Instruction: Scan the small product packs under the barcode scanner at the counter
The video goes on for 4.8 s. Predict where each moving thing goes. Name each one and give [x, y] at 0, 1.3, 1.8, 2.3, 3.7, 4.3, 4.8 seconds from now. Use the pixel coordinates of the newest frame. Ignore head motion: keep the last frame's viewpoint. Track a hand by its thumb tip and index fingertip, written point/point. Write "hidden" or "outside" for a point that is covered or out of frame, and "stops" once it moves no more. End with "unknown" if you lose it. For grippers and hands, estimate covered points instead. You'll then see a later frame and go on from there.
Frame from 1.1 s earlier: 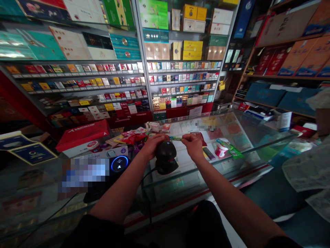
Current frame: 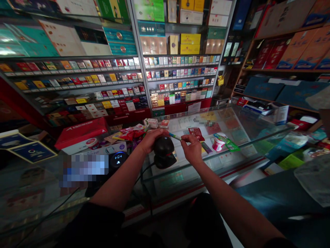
green stick pack: [176, 137] [190, 130] [193, 135] stops
red stick pack: hidden [155, 135] [155, 135] [156, 135] [173, 129] [180, 136] [180, 139]
left hand: [164, 130]/[167, 132] [151, 136]/[151, 139] unknown
right hand: [183, 141]/[181, 139] [192, 132]/[193, 130] [162, 133]/[158, 130] [163, 133]/[159, 129] [182, 129]/[181, 132] [190, 134]/[188, 142] [188, 138]/[187, 144]

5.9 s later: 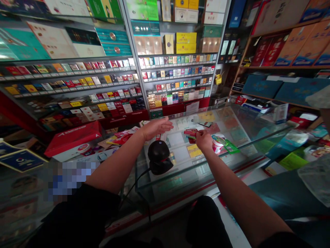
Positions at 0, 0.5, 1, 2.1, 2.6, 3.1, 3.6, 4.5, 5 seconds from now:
red stick pack: [191, 132] [194, 132] [194, 131] [198, 133] stops
red stick pack: [158, 137] [158, 137] [158, 137] [150, 140] [150, 143] [150, 139] [152, 135] [170, 137] [169, 139]
left hand: [169, 118]/[172, 125] [153, 118]/[159, 126] [142, 132]/[148, 137] [144, 139]/[150, 142] [143, 141]/[151, 143] [145, 138]/[147, 141] [146, 134]/[147, 136] [157, 127]/[162, 130] unknown
right hand: [198, 133]/[197, 133] [201, 133]/[201, 130] [198, 133]/[198, 129] [159, 139]/[156, 136] [157, 141]/[155, 137] [161, 135]/[158, 134] [164, 132]/[165, 130] [179, 139]/[181, 137] [179, 142]/[181, 140]

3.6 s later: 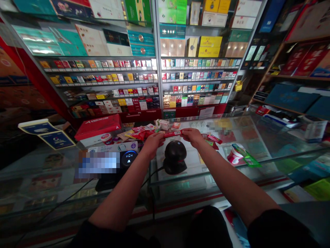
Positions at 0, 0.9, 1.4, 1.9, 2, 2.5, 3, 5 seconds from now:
red stick pack: [172, 134] [191, 138] [189, 140] [189, 142] [191, 144] [204, 153] [213, 159] hidden
left hand: [166, 132]/[165, 134] [178, 127]/[180, 130] unknown
right hand: [181, 132]/[182, 130] [198, 141]/[199, 140] [197, 145]/[198, 143] [197, 147]/[196, 145] [198, 148]/[198, 147] [211, 159]/[211, 160] [219, 165]/[220, 165] [185, 139]/[187, 136]

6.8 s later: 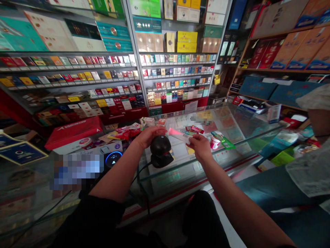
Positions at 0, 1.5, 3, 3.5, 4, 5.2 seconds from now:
pale translucent flat pack: [179, 135] [187, 143] [196, 137] stops
small orange and white box: [146, 133] [146, 133] [153, 131] [170, 128] [175, 133] [183, 133]
left hand: [161, 127]/[164, 129] [149, 145]/[145, 141] unknown
right hand: [188, 138]/[192, 137] [194, 141]/[195, 140] [159, 133]/[155, 131] [178, 131]/[174, 130] [184, 138]/[180, 134] [187, 144]/[187, 132]

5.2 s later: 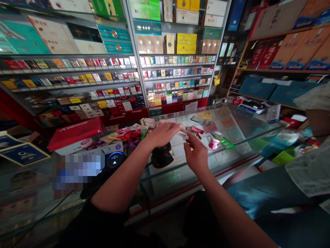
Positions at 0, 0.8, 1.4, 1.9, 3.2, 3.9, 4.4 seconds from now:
small orange and white box: [183, 134] [193, 145] [204, 140] [202, 139] hidden hidden hidden
red snack pouch: [129, 134] [129, 134] [129, 134] [129, 134] [133, 136] [145, 119] [150, 119]
left hand: [184, 126]/[182, 134] [201, 156]/[202, 154] [211, 145]/[212, 149] [215, 151]/[214, 146] [133, 134]/[130, 135] [139, 120]/[138, 122] [148, 117]/[144, 120]
right hand: [187, 144]/[187, 132] [200, 156]/[197, 151] [209, 148]/[204, 144] [209, 147]/[205, 141] [174, 135]/[172, 136] [141, 115]/[145, 122] [149, 119]/[153, 117]

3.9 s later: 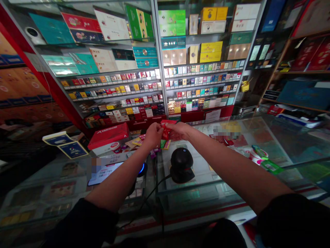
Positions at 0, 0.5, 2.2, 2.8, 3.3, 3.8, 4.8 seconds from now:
red snack pouch: [167, 128] [172, 128] [202, 141] [204, 145] [205, 144] [211, 149] [221, 160]
left hand: [161, 129]/[161, 131] [171, 127]/[166, 130] [195, 140]/[194, 136] [198, 142]/[196, 138] [198, 141]/[195, 137] [186, 137]/[183, 136] [165, 163]/[163, 161]
right hand: [164, 124]/[167, 131] [172, 129]/[175, 127] [205, 143]/[207, 142] [206, 147]/[209, 146] [207, 146]/[210, 145] unknown

